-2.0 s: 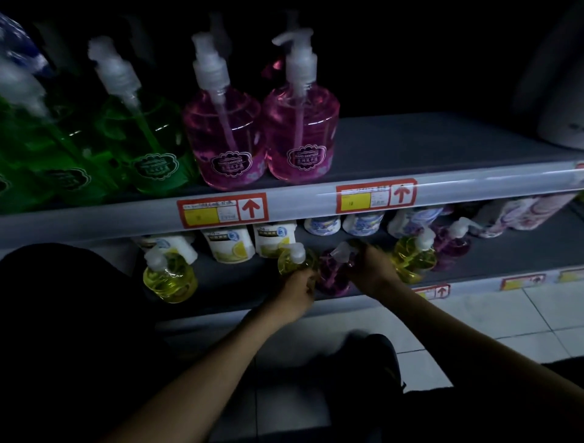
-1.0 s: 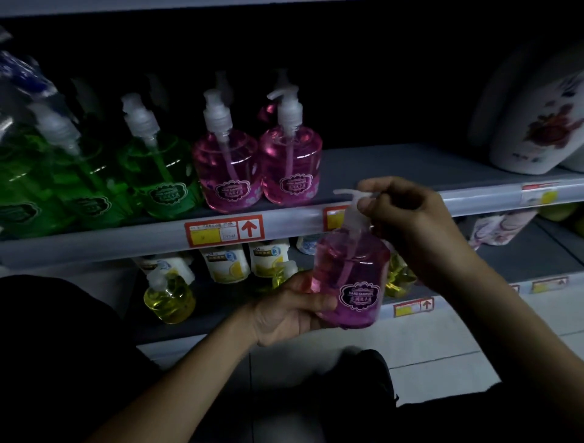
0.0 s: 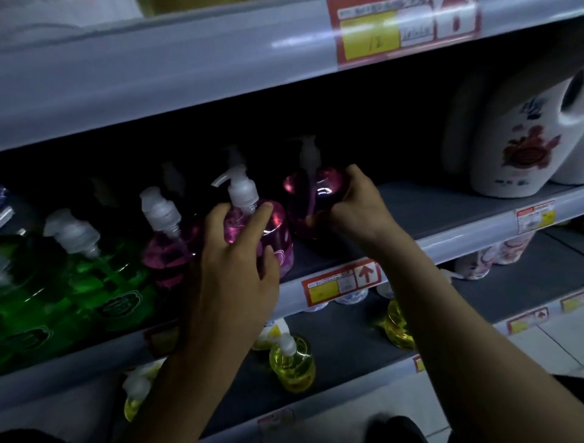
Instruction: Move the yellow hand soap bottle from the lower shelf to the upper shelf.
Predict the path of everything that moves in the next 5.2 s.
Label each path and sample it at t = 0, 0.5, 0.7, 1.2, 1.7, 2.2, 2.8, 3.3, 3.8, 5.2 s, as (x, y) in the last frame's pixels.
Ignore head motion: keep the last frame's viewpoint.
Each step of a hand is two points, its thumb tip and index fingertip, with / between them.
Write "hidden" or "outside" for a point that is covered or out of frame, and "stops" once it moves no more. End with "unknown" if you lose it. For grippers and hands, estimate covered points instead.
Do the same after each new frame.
pink hand soap pump bottle: (315, 196) (303, 191) (298, 190) (298, 190) (298, 190) (298, 190) (298, 190) (298, 190) (298, 190) hidden
pink hand soap pump bottle: (443, 298) (443, 298) (443, 298) (443, 298) (434, 300) (408, 334) (367, 380) (367, 238) (321, 215) (321, 211)
left hand: (267, 247)/(265, 199) (270, 258)/(269, 210) (322, 288)/(330, 271) (444, 345)/(446, 325) (406, 320)/(410, 308) (364, 349)/(373, 313) (371, 415)/(383, 336) (328, 259)/(335, 232) (274, 251)/(267, 196) (281, 400)/(282, 401)
right hand: (304, 225)/(324, 177) (308, 210)/(322, 182) (365, 248)/(352, 225) (468, 307)/(468, 293) (431, 284)/(429, 266) (408, 327)/(394, 318) (325, 279)/(329, 269) (371, 296)/(361, 201) (311, 253)/(325, 179) (303, 361)/(298, 356)

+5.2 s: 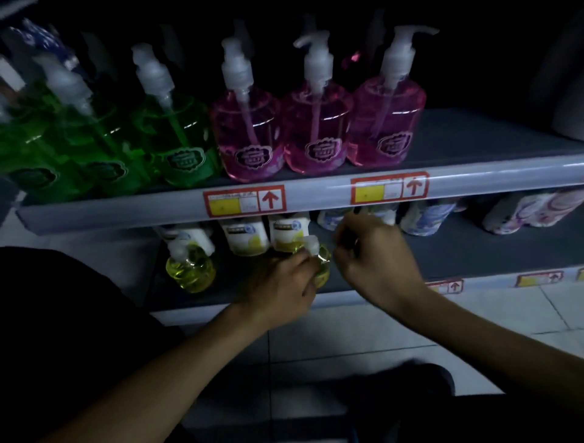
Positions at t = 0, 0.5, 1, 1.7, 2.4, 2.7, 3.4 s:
yellow hand soap pump bottle: (313, 263) (310, 262) (309, 266) (402, 175) hidden hidden hidden
left hand: (309, 276)/(309, 278) (297, 280)/(299, 259) (306, 286)/(299, 256) (403, 183)/(386, 131) unknown

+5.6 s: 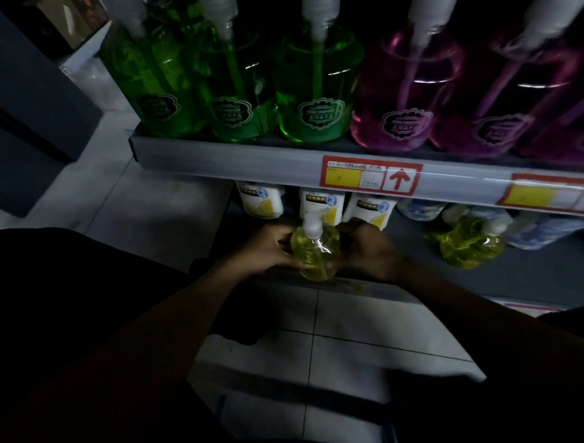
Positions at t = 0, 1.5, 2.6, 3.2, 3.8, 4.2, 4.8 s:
yellow hand soap pump bottle: (472, 241) (472, 241) (472, 241) (472, 241) (472, 241) (472, 241) (469, 258)

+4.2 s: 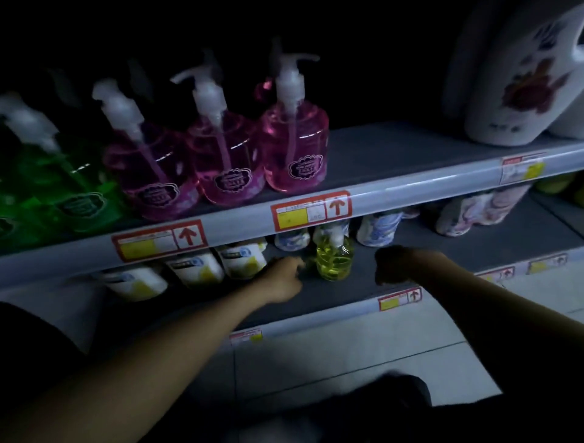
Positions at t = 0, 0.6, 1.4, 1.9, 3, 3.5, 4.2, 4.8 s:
yellow hand soap pump bottle: (334, 256) (335, 262) (340, 307) (398, 194) outside outside outside outside
left hand: (296, 281)/(303, 274) (317, 281)/(321, 265) (328, 324)/(330, 292) (327, 210)/(332, 170) unknown
right hand: (378, 277)/(385, 274) (353, 274)/(351, 257) (364, 315)/(353, 290) (405, 233)/(360, 189) unknown

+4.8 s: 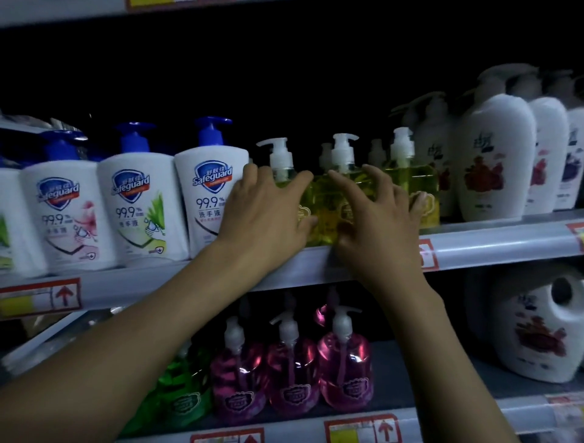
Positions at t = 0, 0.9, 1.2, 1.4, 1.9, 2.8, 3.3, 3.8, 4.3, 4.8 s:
yellow hand soap pump bottle: (287, 203) (283, 217) stops
yellow hand soap pump bottle: (342, 201) (364, 201) stops
left hand: (317, 208)/(307, 159) (187, 157)/(188, 111) (153, 185)/(152, 140) (155, 186)/(153, 142) (88, 194)/(88, 143) (18, 214)/(17, 160) (2, 207)/outside (74, 412)/(75, 361) (77, 413)/(82, 363) (133, 409)/(140, 358)
right hand: (341, 228)/(334, 166) (261, 203)/(251, 138) (208, 212)/(187, 128) (199, 210)/(185, 130) (131, 208)/(107, 137) (63, 221)/(34, 148) (38, 223)/(12, 152) (113, 416)/(100, 354) (98, 419)/(94, 356) (169, 408)/(159, 346)

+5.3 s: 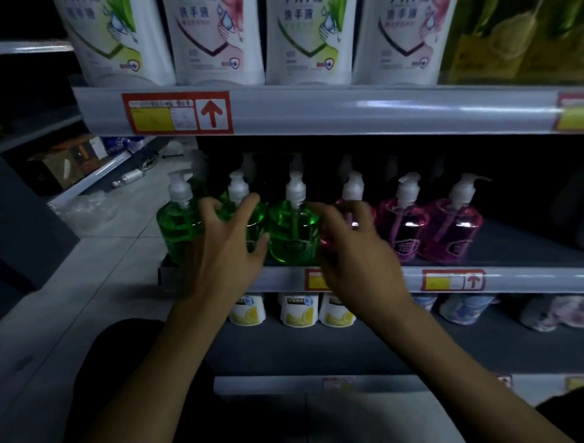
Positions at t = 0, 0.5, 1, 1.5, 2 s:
pink hand soap pump bottle: (452, 230) (452, 230) (452, 229) (458, 229) (480, 231)
left hand: (266, 235)/(256, 197) (372, 234)/(370, 194) (365, 238)/(368, 203) (417, 237)/(427, 199) (475, 250)/(464, 251)
right hand: (325, 253)/(313, 204) (392, 247)/(385, 196) (445, 242)/(443, 212) (449, 251)/(468, 198) (507, 280)/(505, 274)

